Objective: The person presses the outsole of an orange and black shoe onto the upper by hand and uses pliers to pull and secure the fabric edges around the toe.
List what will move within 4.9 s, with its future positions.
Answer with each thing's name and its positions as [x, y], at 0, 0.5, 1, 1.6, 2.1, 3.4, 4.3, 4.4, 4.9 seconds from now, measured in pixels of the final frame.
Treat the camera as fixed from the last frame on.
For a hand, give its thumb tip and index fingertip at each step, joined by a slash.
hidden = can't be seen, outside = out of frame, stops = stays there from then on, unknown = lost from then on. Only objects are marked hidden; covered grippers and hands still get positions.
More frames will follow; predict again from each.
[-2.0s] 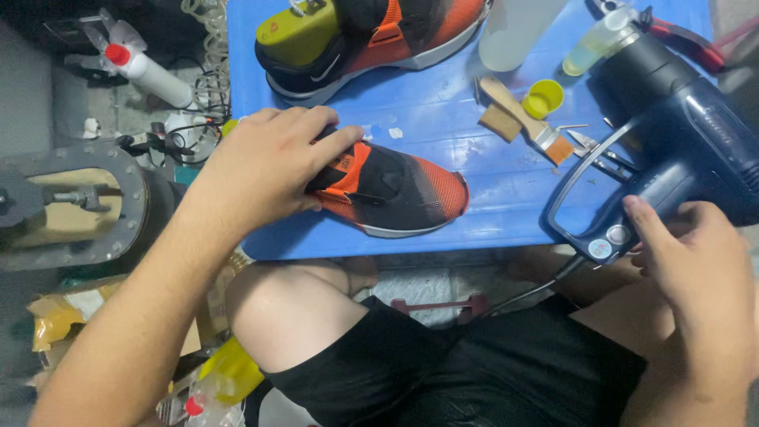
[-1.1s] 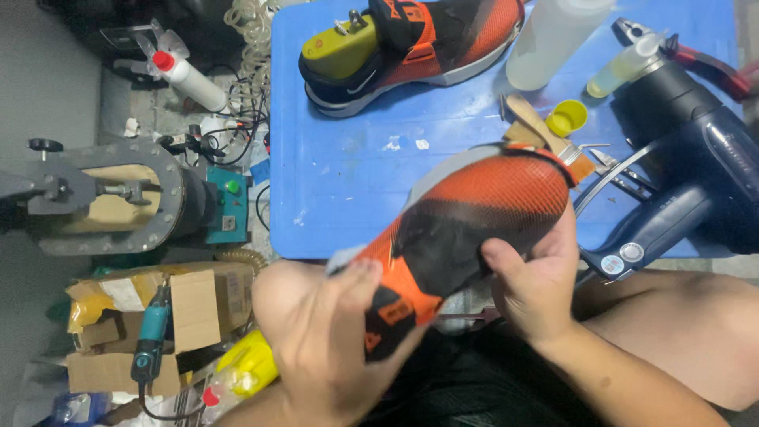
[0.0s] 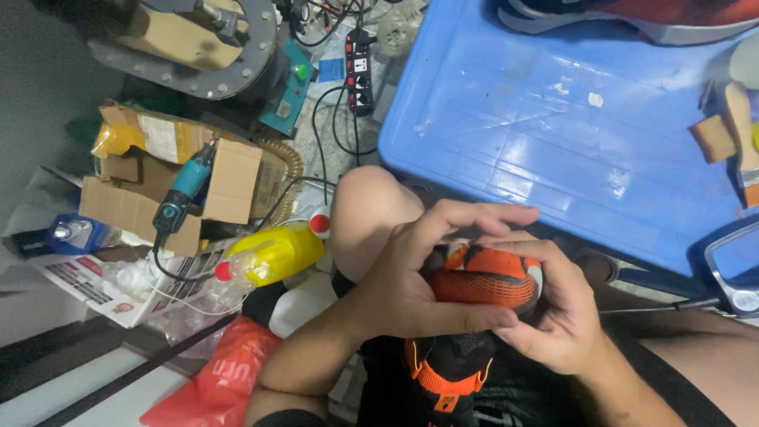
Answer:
orange and black sneaker: [463, 334] [421, 342] [418, 357] [416, 369] [417, 330] [473, 349] stops
left hand: [504, 327]/[497, 234] [452, 343]/[458, 244] [458, 355]/[473, 284] [464, 354]/[477, 308] [423, 329]/[395, 220] [487, 351]/[478, 203] [472, 362]/[480, 216] [471, 360]/[481, 216] [497, 358]/[484, 213]
right hand: [502, 325]/[500, 251] [445, 332]/[450, 257] [442, 350]/[463, 283] [441, 363]/[454, 280] [429, 333]/[457, 250] [537, 303]/[501, 212] [523, 321]/[501, 229] [523, 322]/[500, 229] [527, 317]/[505, 223]

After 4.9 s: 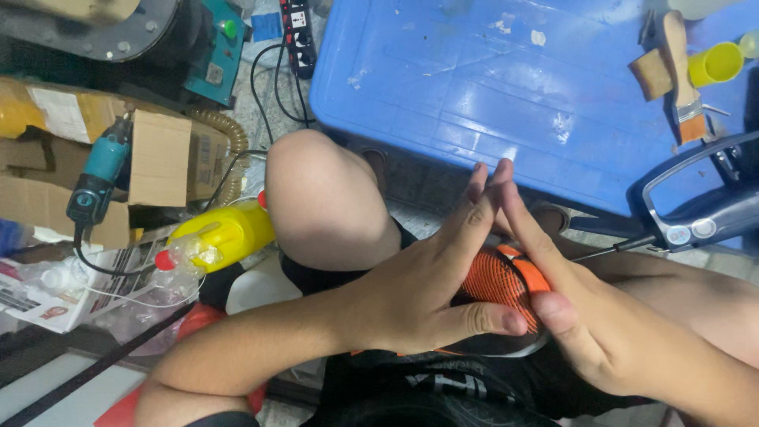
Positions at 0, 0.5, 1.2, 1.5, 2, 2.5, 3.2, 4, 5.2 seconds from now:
orange and black sneaker: [480, 330] [493, 311] [507, 310] [517, 330] [488, 332] [476, 323] [477, 322] [469, 308] [498, 319]
left hand: [516, 338]/[496, 177] [532, 343]/[489, 179] [558, 356]/[482, 167] [590, 399]/[518, 166] [555, 394]/[491, 175] [554, 383]/[462, 157] [541, 368]/[453, 153] [562, 308]/[542, 155] [537, 343]/[608, 246]
right hand: [547, 293]/[517, 188] [557, 292]/[514, 195] [600, 248]/[503, 203] [586, 252]/[496, 237] [569, 245]/[471, 216] [552, 277]/[471, 224] [544, 286]/[472, 222] [601, 295]/[518, 209] [551, 276]/[479, 220]

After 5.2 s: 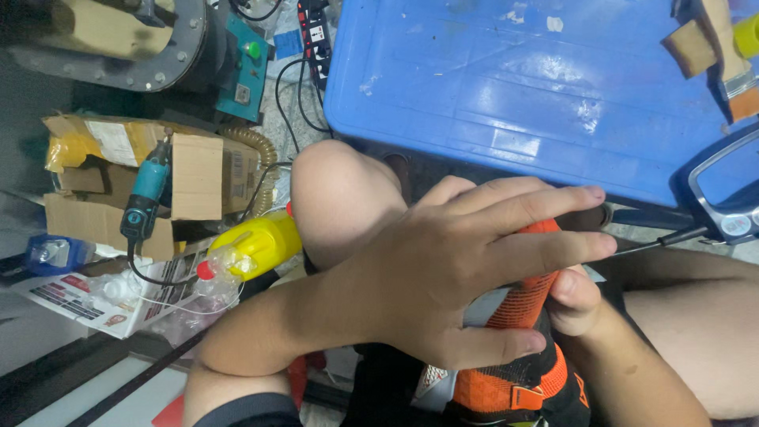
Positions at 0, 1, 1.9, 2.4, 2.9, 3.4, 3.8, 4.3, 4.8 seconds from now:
orange and black sneaker: [504, 323] [521, 343] [509, 347] [493, 337] [474, 316] [468, 306] [451, 295] [459, 286] [439, 306]
left hand: [531, 347]/[593, 247] [544, 355]/[601, 236] [507, 317]/[572, 237] [568, 327]/[559, 198] [551, 276]/[548, 204] [531, 264]/[574, 207] [508, 254]/[517, 229] [532, 218]/[541, 205] [518, 277]/[529, 256]
right hand: [565, 278]/[493, 222] [566, 293]/[499, 203] [535, 302]/[482, 213] [536, 251]/[517, 174] [516, 250]/[510, 172] [514, 281]/[477, 203] [482, 262]/[473, 227] [490, 257]/[482, 223] [481, 303]/[484, 268]

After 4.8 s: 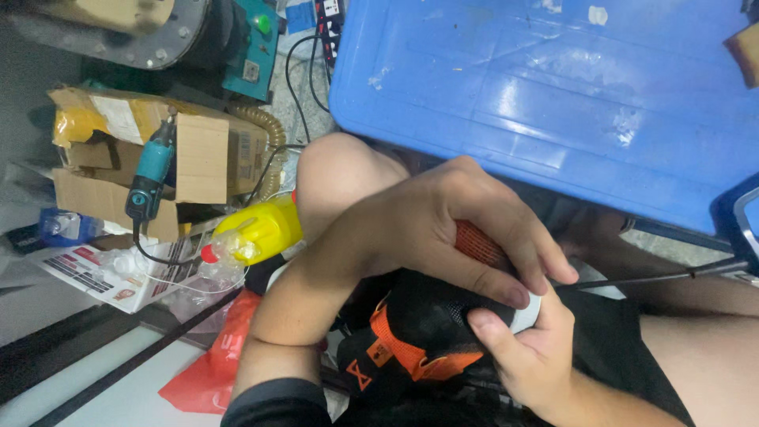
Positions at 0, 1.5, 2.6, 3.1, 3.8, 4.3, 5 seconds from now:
orange and black sneaker: [433, 320] [444, 309] [434, 316] [431, 318] [429, 334] [435, 340] [458, 313]
left hand: [516, 307]/[532, 285] [570, 274]/[570, 260] [529, 276]/[525, 267] [529, 279]/[536, 270] [516, 347]/[523, 333] [523, 350]/[513, 319] [559, 302]/[543, 288]
right hand: [482, 315]/[489, 277] [475, 299]/[478, 260] [539, 294]/[512, 198] [492, 322]/[506, 210] [461, 345]/[514, 223] [459, 324]/[496, 234] [707, 249]/outside

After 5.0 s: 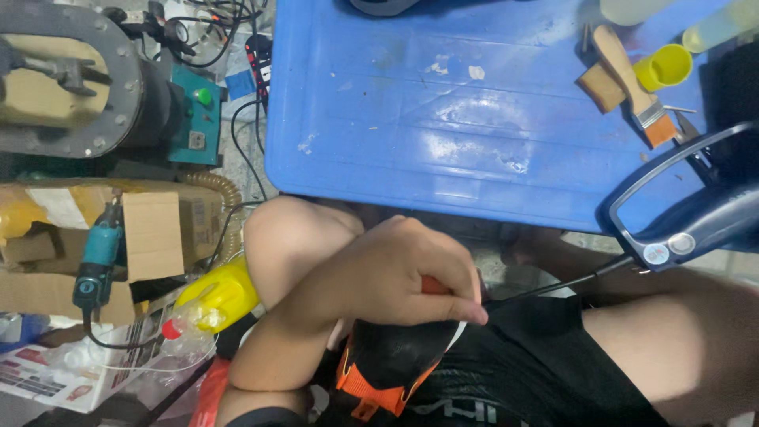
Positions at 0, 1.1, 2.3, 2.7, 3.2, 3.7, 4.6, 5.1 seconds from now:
orange and black sneaker: [397, 348] [382, 350] [381, 352] [378, 353] [399, 373] [389, 372] [382, 374] [373, 396]
red and black pliers: hidden [562, 278] [510, 301] [571, 260] [589, 264] [529, 296] [523, 303] [552, 175]
left hand: [479, 322]/[468, 311] [458, 300]/[435, 245] [454, 321]/[436, 262] [436, 328]/[435, 262] [458, 337]/[466, 256] [467, 339]/[466, 286] [457, 339]/[457, 285] [451, 369]/[474, 330]
right hand: [607, 250]/[635, 187] [562, 325]/[554, 247] [506, 327]/[510, 260] [550, 312]/[555, 242] [593, 301]/[585, 239] [548, 324]/[544, 259] [527, 329]/[532, 274] [544, 212]/[561, 165]

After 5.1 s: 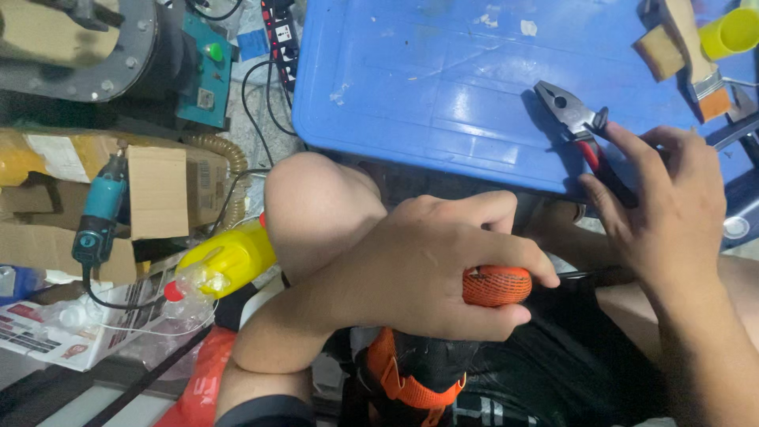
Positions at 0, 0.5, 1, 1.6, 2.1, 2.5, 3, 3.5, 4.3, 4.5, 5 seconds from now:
orange and black sneaker: [434, 350] [430, 353] [431, 352] [440, 331] [443, 328] [461, 334] [452, 326] [451, 332] [455, 315] [463, 304] [437, 320]
left hand: [521, 324]/[546, 284] [534, 312]/[538, 290] [533, 302]/[541, 273] [550, 300]/[530, 278] [548, 265]/[527, 261] [665, 213]/[583, 281] [581, 257]/[510, 271] [566, 316]/[549, 253] [550, 232]/[520, 236] [582, 211]/[559, 195] [523, 277]/[526, 244]
right hand: [589, 182]/[617, 131] [590, 177]/[607, 128] [486, 299]/[486, 245] [475, 267]/[474, 216] [463, 283]/[457, 250] [500, 269]/[496, 239] [484, 268]/[460, 232] [475, 279]/[465, 236] [470, 270]/[467, 225] [485, 248]/[473, 209] [574, 199]/[601, 145]

